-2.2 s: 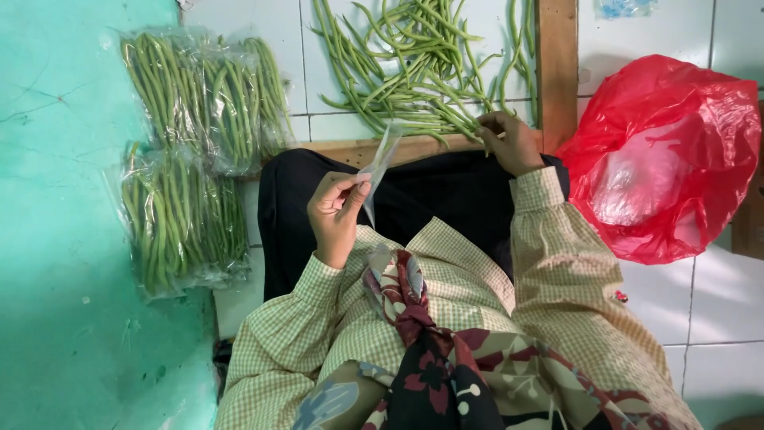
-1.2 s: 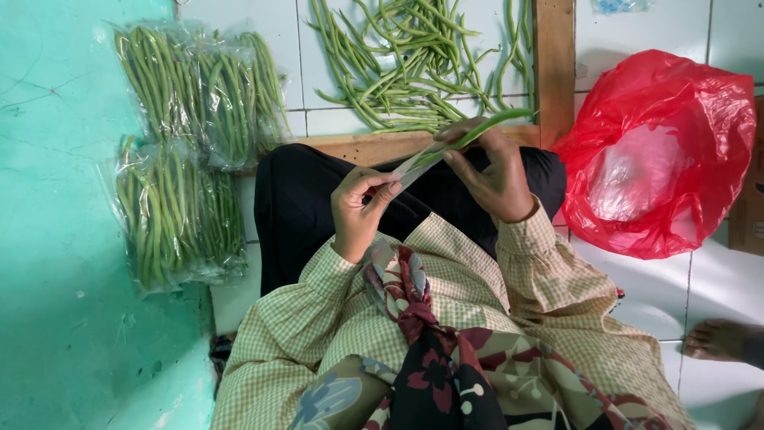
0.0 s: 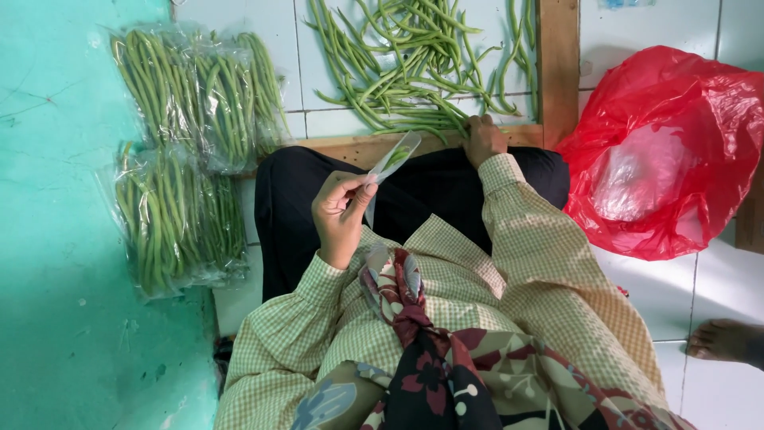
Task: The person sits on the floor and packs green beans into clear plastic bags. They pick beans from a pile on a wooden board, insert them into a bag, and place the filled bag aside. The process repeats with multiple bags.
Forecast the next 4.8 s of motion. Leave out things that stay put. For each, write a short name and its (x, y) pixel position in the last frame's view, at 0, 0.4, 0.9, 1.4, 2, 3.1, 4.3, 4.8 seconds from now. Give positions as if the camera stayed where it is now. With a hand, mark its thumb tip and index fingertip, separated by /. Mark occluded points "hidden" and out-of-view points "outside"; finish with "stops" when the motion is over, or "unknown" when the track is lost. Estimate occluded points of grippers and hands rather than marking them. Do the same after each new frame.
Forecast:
clear plastic bag: (389, 162) (389, 163) (396, 164) (402, 162) (402, 164) (444, 189) (389, 165) (412, 174)
green bean: hidden (443, 108) (483, 101) (512, 109) (546, 142) (448, 188) hidden hidden
green bean: hidden hidden hidden hidden hidden hidden (491, 107) (539, 104)
left hand: (375, 183)/(373, 176) (378, 182)/(375, 173) (383, 182)/(380, 173) (385, 182)/(382, 172) (386, 185)/(384, 176) (422, 197)/(421, 189) (375, 188)/(374, 179) (394, 189)/(392, 179)
right hand: (464, 139)/(470, 129) (476, 132)/(474, 126) (535, 122)/(534, 114) (574, 132)/(560, 124) (620, 151)/(604, 146) (480, 174)/(470, 156) (508, 130)/(513, 125) (534, 145)/(535, 137)

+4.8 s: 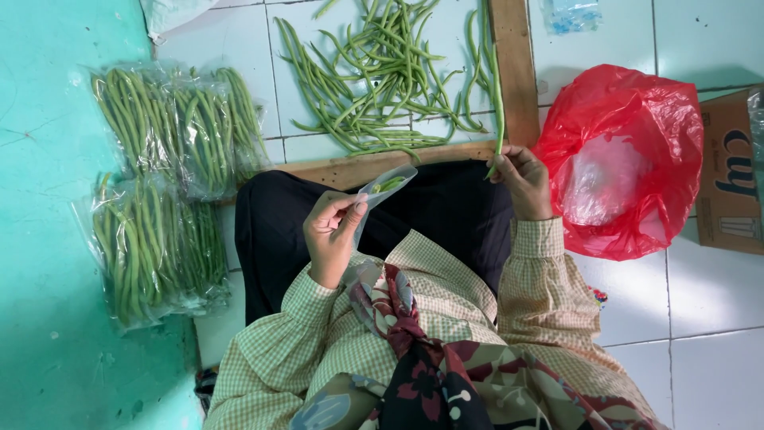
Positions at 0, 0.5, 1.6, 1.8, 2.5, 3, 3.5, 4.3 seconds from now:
clear plastic bag: (384, 188) (389, 187) (401, 191) (403, 191) (340, 179) (349, 177) (378, 183) (375, 185)
green bean: (499, 119) (562, 136) (452, 192) (408, 189) hidden hidden hidden hidden
green bean: hidden hidden hidden hidden (408, 115) (466, 126) (482, 164) (420, 166)
left hand: (367, 202)/(365, 194) (372, 203)/(370, 194) (383, 206)/(379, 198) (381, 206)/(379, 198) (326, 197)/(325, 189) (342, 198)/(339, 190) (365, 200)/(362, 192) (365, 202)/(360, 194)
right hand: (498, 157)/(499, 150) (493, 159)/(502, 140) (426, 194)/(437, 184) (418, 198)/(423, 168) (403, 154)/(398, 145) (455, 151)/(459, 131) (450, 161)/(448, 153) (458, 168)/(460, 159)

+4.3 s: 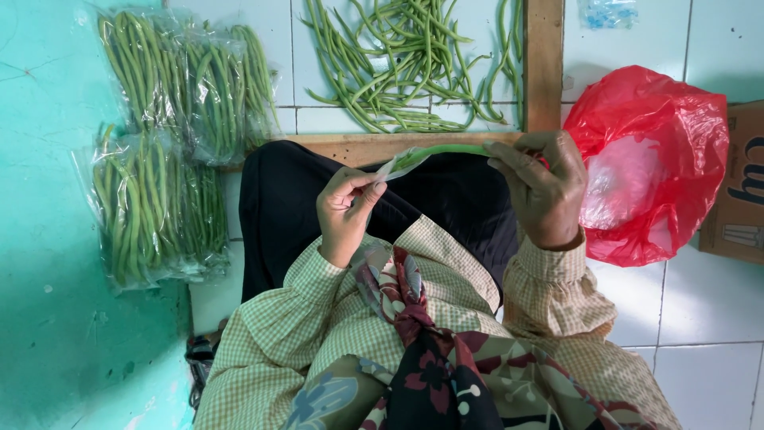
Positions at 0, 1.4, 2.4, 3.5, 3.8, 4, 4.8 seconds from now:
clear plastic bag: (399, 165) (388, 175) (352, 135) (393, 156) (412, 176) (417, 178) (404, 174)
green bean: hidden hidden (456, 89) (590, 111) (525, 134) (459, 159) hidden
left hand: (386, 182)/(382, 173) (370, 186)/(367, 178) (344, 153)/(342, 145) (377, 171)/(376, 162) (399, 184)/(397, 172) (400, 184)/(396, 174) (388, 181)/(388, 173)
right hand: (491, 156)/(494, 147) (408, 110)/(408, 101) (482, 113)/(483, 102) (556, 111)/(554, 99) (488, 142)/(492, 130) (441, 166)/(445, 133) (412, 181)/(422, 153)

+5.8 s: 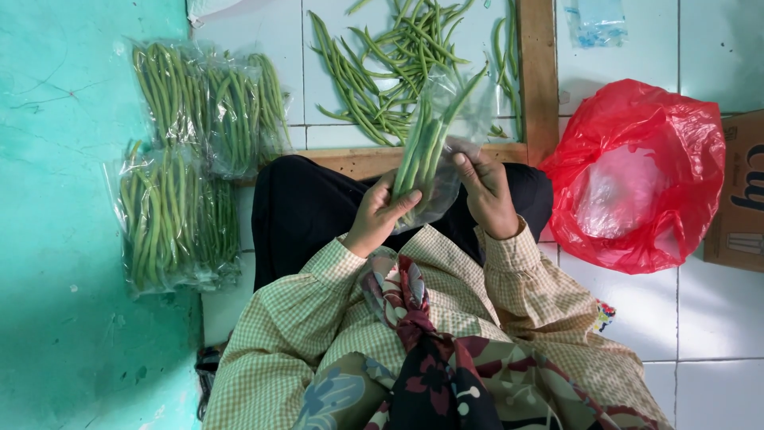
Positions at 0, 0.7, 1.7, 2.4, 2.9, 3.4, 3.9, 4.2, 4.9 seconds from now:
clear plastic bag: (439, 146) (396, 192) (319, 152) (323, 155) (386, 175) (389, 177) (417, 189) (419, 188) (440, 203)
curved green bean: hidden hidden (440, 73) (473, 69) (479, 171) (456, 183) (540, 127) (501, 142) (478, 177)
left hand: (420, 188)/(421, 181) (407, 228)/(404, 210) (338, 158)/(331, 146) (347, 159)/(344, 147) (409, 194)/(408, 184) (418, 199)/(411, 188) (426, 216)/(428, 210) (431, 220)/(429, 209) (435, 226)/(429, 212)
right hand: (458, 153)/(442, 144) (400, 180)/(407, 179) (435, 84)/(442, 74) (453, 120)/(465, 97) (438, 169)/(433, 164) (458, 185)/(459, 168) (591, 164)/(573, 143) (557, 171)/(538, 155) (486, 165)/(478, 165)

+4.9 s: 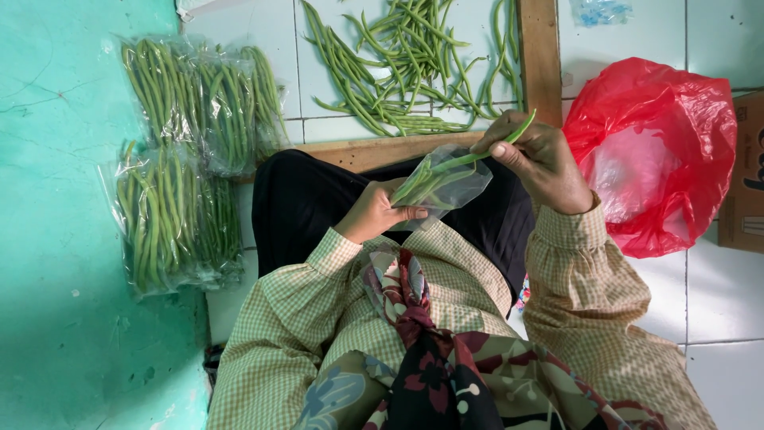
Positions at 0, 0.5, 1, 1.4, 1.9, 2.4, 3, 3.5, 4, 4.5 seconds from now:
clear plastic bag: (439, 185) (433, 181) (435, 187) (433, 195) (429, 172) (424, 176) (418, 187) (415, 150) (460, 113) (467, 122)
curved green bean: (477, 155) (477, 151) (455, 157) (450, 161) (448, 153) hidden hidden hidden hidden hidden
left hand: (435, 209)/(429, 196) (431, 209)/(432, 187) (431, 205)/(435, 185) (412, 185)/(425, 183) (405, 169)/(405, 188) (402, 171)/(413, 161) (397, 163)/(417, 162) (422, 150)/(412, 144) (459, 159)/(452, 149) (463, 166)/(449, 154)
right hand: (486, 141)/(478, 142) (488, 141)/(483, 142) (456, 150)/(458, 145) (446, 162)/(450, 159) (456, 138)/(467, 132) (443, 168)/(444, 164) (452, 170)/(456, 160) (431, 191)/(435, 138) (463, 167)/(467, 145) (462, 172)/(471, 154)

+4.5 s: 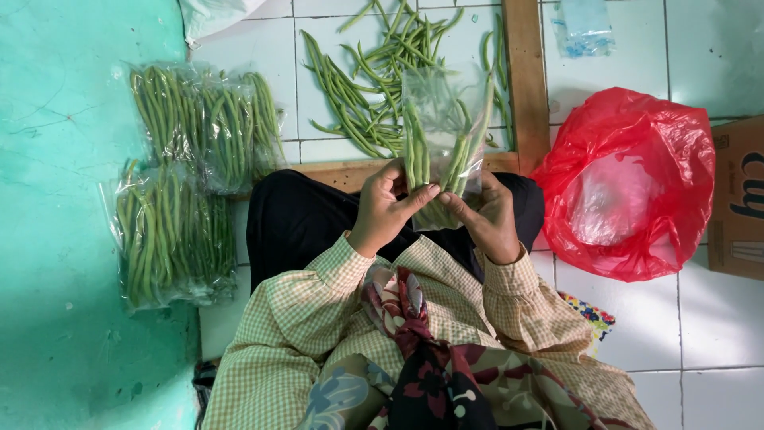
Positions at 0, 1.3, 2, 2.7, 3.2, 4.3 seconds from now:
clear plastic bag: (444, 146) (451, 159) (426, 171) (406, 179) (347, 182) (337, 170)
left hand: (440, 187)/(427, 176) (434, 205)/(426, 196) (429, 200)/(419, 185) (419, 211)/(403, 187) (360, 196)/(347, 181) (355, 190)/(340, 176)
right hand: (441, 192)/(450, 176) (434, 192)/(438, 177) (430, 187)/(434, 181) (424, 188)/(428, 181) (453, 156)/(454, 152) (477, 81)/(475, 75)

